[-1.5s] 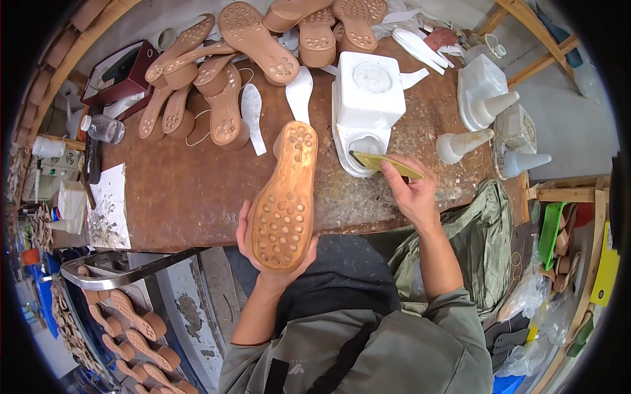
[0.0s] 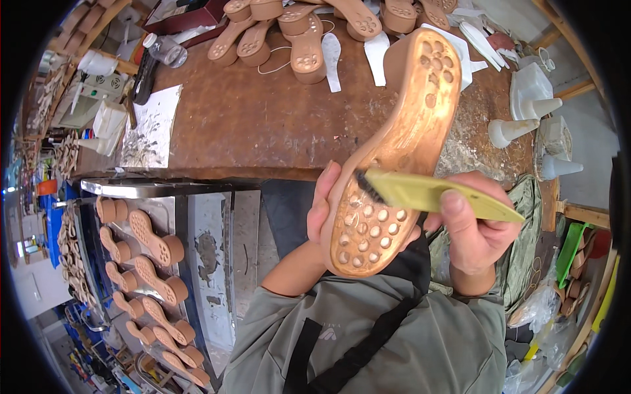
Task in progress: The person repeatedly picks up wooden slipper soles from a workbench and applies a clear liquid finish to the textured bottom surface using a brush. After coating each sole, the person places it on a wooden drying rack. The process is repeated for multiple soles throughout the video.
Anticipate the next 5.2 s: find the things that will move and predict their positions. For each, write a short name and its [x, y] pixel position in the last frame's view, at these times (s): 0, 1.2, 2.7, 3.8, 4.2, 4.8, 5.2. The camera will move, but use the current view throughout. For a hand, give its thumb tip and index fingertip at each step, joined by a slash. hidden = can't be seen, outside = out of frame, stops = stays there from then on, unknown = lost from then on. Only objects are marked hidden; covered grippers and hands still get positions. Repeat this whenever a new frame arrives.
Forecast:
yellow-green brush: [434, 195] [405, 305] [421, 186] [416, 262] [436, 186] [464, 130] [446, 126]
tan heeled slipper sole: [396, 158] [411, 245] [371, 219] [367, 211] [373, 218] [378, 212] [375, 172]
left hand: [312, 189]/[369, 154] [398, 302]/[368, 217] [298, 197]/[378, 142] [287, 178]/[382, 133] [307, 185]/[390, 155] [351, 223]/[382, 213] [356, 180]/[375, 170]
right hand: [442, 200]/[443, 183] [408, 307]/[410, 299] [423, 192]/[430, 174] [418, 265]/[424, 251] [443, 191]/[442, 174] [466, 130]/[464, 127] [446, 125]/[444, 123]

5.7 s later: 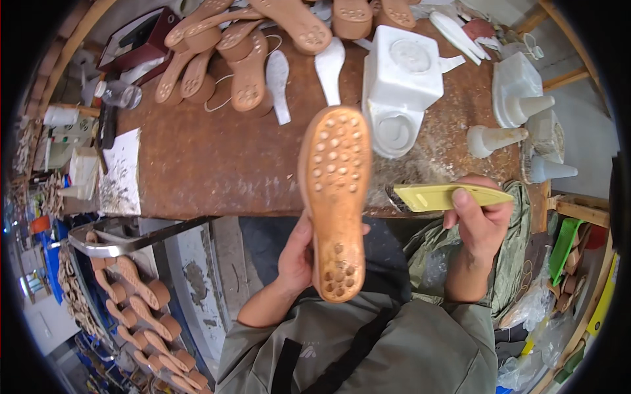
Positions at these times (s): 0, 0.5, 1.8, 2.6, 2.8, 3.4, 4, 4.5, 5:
yellow-green brush: [446, 197] [396, 244] [380, 339] [358, 378] [355, 381] [350, 386] [356, 385] [415, 330] [383, 240]
tan heeled slipper sole: [336, 202] [347, 248] [322, 296] [310, 285] [311, 282] [349, 301] [356, 314] [353, 308] [330, 256]
left hand: [302, 220]/[341, 200] [298, 286]/[354, 242] [276, 332]/[320, 267] [256, 282]/[322, 256] [263, 274]/[325, 248] [323, 276]/[372, 279] [354, 281]/[380, 291] [343, 288]/[381, 280] [292, 269]/[332, 239]
right hand: [454, 192]/[449, 185] [404, 245]/[403, 230] [392, 341]/[397, 332] [358, 378]/[362, 376] [357, 379]/[357, 379] [360, 384]/[348, 384] [359, 379]/[354, 378] [417, 342]/[410, 328] [388, 243]/[386, 234]

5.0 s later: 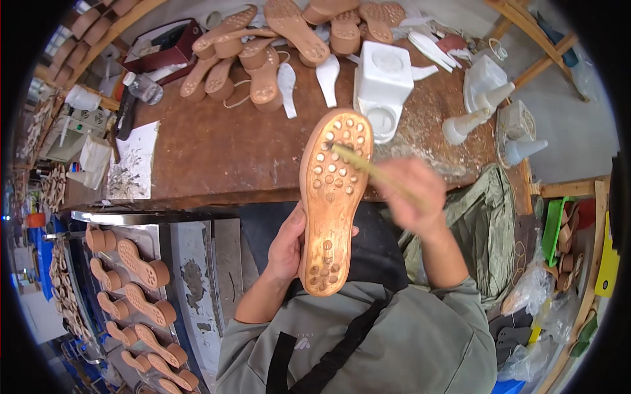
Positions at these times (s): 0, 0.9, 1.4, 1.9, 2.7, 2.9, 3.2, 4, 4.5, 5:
yellow-green brush: [375, 172] [431, 146] [442, 138] [444, 96] [465, 143] [464, 151] [436, 128] [403, 127] [396, 130] [412, 137]
tan heeled slipper sole: [332, 202] [140, 128] hidden hidden hidden hidden hidden hidden hidden hidden
tan heeled slipper sole: [296, 32] [296, 32] [296, 32] [296, 32] [287, 35] [273, 71] [269, 162] [293, 142] [308, 175] [315, 180]
left hand: [301, 210]/[333, 191] [150, 227]/[134, 162] unknown
right hand: [379, 177]/[377, 165] [440, 145]/[432, 148] [448, 137]/[443, 140] [448, 94]/[443, 102] [473, 142]/[466, 141] [471, 150]/[463, 150] [444, 125]/[436, 121] [404, 126]/[403, 121] [396, 131]/[396, 126] [415, 130]/[412, 129]

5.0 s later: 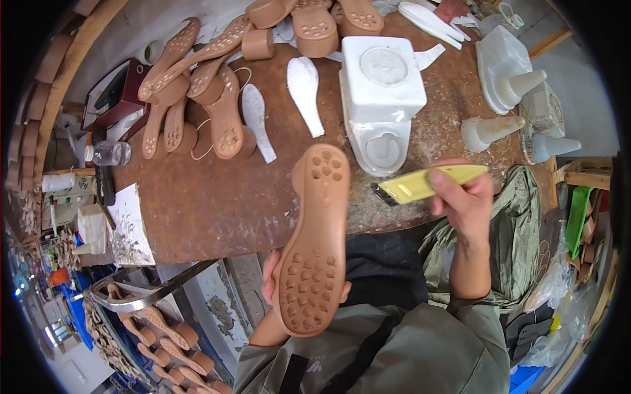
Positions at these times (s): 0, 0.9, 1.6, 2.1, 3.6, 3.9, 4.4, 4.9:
yellow-green brush: [429, 182] [446, 238] [405, 327] [379, 363] [410, 159] [419, 192] [370, 310] [343, 389]
tan heeled slipper sole: [314, 240] [340, 277] [346, 275] [348, 285] [309, 199] [312, 198] [336, 236] [335, 287]
left hand: [320, 295]/[306, 237] [261, 336]/[353, 298] [267, 338]/[352, 311] [255, 346]/[327, 311] [344, 246]/[271, 229] [349, 240]/[292, 219] [245, 313]/[290, 265] [335, 380]/[250, 354]
right hand: [433, 173]/[428, 168] [459, 239]/[456, 215] [403, 329]/[414, 315] [379, 362]/[387, 358] [408, 157]/[406, 152] [423, 185]/[419, 178] [374, 312]/[379, 298] [347, 389]/[346, 385]

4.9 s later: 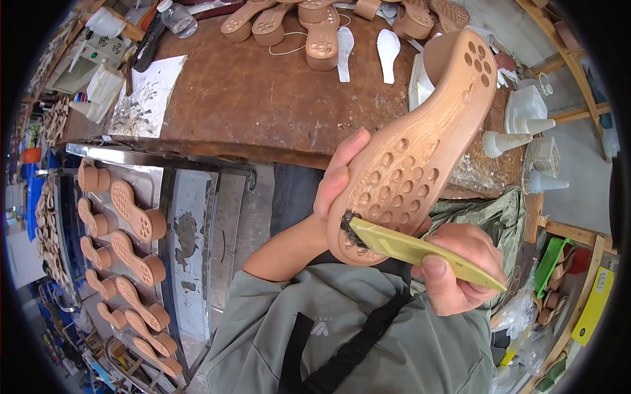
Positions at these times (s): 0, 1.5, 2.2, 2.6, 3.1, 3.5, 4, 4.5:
yellow-green brush: [419, 252] [432, 305] [462, 178] [433, 172] [425, 217] [428, 249] [421, 193] [450, 127]
tan heeled slipper sole: [416, 150] [423, 256] [367, 184] [383, 199] [384, 197] [387, 198] [370, 193] [373, 170]
left hand: [396, 256]/[339, 164] [389, 314]/[420, 221] [310, 175]/[382, 119] [312, 159]/[397, 126] [305, 151]/[405, 127] [318, 150]/[407, 129] [327, 145]/[385, 138] [352, 172]/[381, 172]
right hand: [419, 258]/[430, 236] [432, 307]/[437, 302] [472, 181]/[467, 171] [430, 175]/[439, 158] [422, 222]/[435, 202] [425, 255]/[436, 240] [428, 192]/[428, 179] [449, 126]/[450, 122]

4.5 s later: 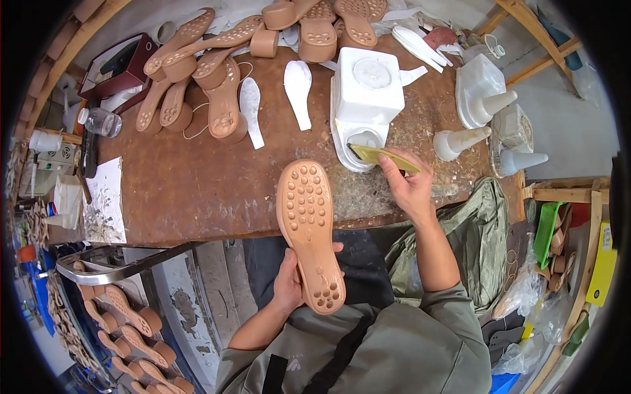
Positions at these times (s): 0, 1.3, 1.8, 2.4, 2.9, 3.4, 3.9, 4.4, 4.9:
yellow-green brush: [385, 158] [368, 268] [368, 339] [357, 375] [355, 391] [346, 391] [347, 382] [376, 342] [390, 214]
tan heeled slipper sole: [311, 235] [328, 257] [314, 281] [298, 293] [320, 307] [333, 322] [328, 333] [320, 325] [308, 274]
left hand: [287, 249]/[321, 232] [288, 293]/[342, 257] [273, 317]/[327, 268] [251, 297]/[308, 261] [280, 295]/[335, 276] [313, 303]/[353, 298] [331, 300]/[358, 305] [317, 304]/[355, 289] [267, 293]/[307, 253]
right hand: [383, 158]/[384, 151] [372, 270]/[376, 255] [371, 342]/[375, 330] [357, 376]/[361, 374] [356, 387]/[353, 387] [349, 390]/[343, 388] [348, 379]/[345, 375] [382, 348]/[371, 337] [390, 219]/[387, 205]

